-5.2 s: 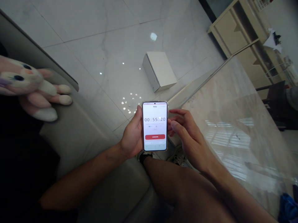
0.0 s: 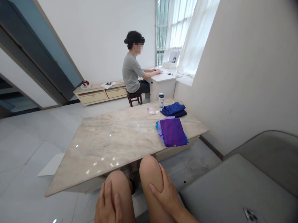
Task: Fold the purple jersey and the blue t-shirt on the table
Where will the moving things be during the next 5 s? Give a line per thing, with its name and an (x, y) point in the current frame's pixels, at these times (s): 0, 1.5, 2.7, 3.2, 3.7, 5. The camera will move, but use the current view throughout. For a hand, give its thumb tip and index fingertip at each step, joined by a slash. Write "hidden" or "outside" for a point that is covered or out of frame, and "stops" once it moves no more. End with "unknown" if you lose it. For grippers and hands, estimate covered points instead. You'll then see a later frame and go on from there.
purple jersey with pink striped sleeve: (173, 132) hidden (156, 196) (110, 177) outside hidden
left hand: (118, 197)/(112, 180) (113, 207)/(101, 188) unknown

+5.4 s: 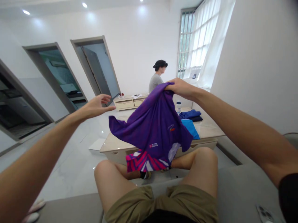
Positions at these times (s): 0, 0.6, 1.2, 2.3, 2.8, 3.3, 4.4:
purple jersey with pink striped sleeve: (153, 127) (153, 126) (138, 148) (149, 167) (165, 165) (151, 144) (145, 141)
left hand: (119, 109)/(112, 100) (152, 104)/(150, 105) (110, 131)/(107, 122) (145, 163)/(141, 163) (148, 159)/(143, 150) (143, 122)/(143, 121) (132, 108)/(134, 111)
right hand: (159, 90)/(163, 91) (156, 126)/(162, 116) (158, 123)/(157, 125) (162, 164)/(159, 158) (159, 120)/(161, 124) (153, 145)/(157, 128) (157, 150)/(158, 156)

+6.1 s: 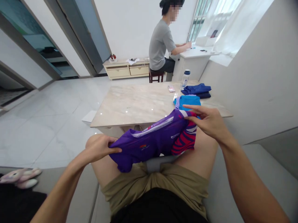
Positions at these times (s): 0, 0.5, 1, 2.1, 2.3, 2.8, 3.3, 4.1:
purple jersey with pink striped sleeve: (151, 141) (152, 126) (143, 119) (147, 100) (146, 102) (143, 122) (141, 115) (142, 119)
left hand: (124, 151)/(119, 150) (118, 135)/(120, 134) unknown
right hand: (184, 116)/(183, 106) (195, 115)/(192, 112) (183, 88)/(183, 92) (167, 114)/(167, 113) (167, 116)/(167, 117) (163, 126)/(161, 126) (147, 110)/(148, 106) (160, 111)/(160, 108)

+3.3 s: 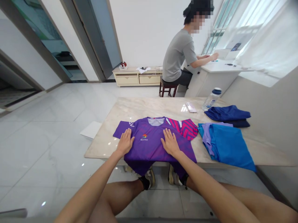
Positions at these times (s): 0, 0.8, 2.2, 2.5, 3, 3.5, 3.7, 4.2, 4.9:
purple jersey with pink striped sleeve: (155, 144) (154, 146) (158, 145) (154, 145) (154, 145) (150, 146) (149, 146) (149, 147) (155, 150)
left hand: (133, 137)/(131, 130) (117, 133)/(113, 135) (142, 142)/(141, 133) (139, 141)/(138, 133) (137, 143)/(135, 135) (134, 143)/(132, 137) (136, 145)/(134, 138) (142, 146)/(142, 137) (141, 149)/(141, 146)
right hand: (162, 138)/(164, 130) (184, 146)/(183, 140) (201, 147)/(198, 144) (189, 126)/(195, 125) (188, 124)/(192, 123) (156, 132)/(158, 130) (157, 133)/(156, 133) (152, 143)/(149, 136) (176, 150)/(170, 140)

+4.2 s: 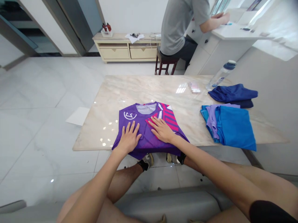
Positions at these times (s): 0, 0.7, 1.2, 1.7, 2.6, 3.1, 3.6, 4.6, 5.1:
purple jersey with pink striped sleeve: (148, 133) (156, 139) (155, 136) (154, 133) (154, 119) (156, 105) (154, 107) (156, 109) (157, 109)
left hand: (140, 134)/(139, 124) (140, 138)/(139, 134) (127, 126)/(125, 120) (131, 121)/(127, 119) (123, 80)/(123, 80) (127, 86)/(126, 87) (127, 119)/(128, 120) (122, 130)/(124, 120) (130, 135)/(122, 128)
right hand: (152, 130)/(148, 121) (179, 136)/(172, 126) (179, 120)/(177, 114) (172, 120)/(171, 115) (181, 72)/(181, 74) (179, 77)/(180, 79) (183, 113)/(182, 114) (188, 120)/(184, 118) (189, 125)/(184, 119)

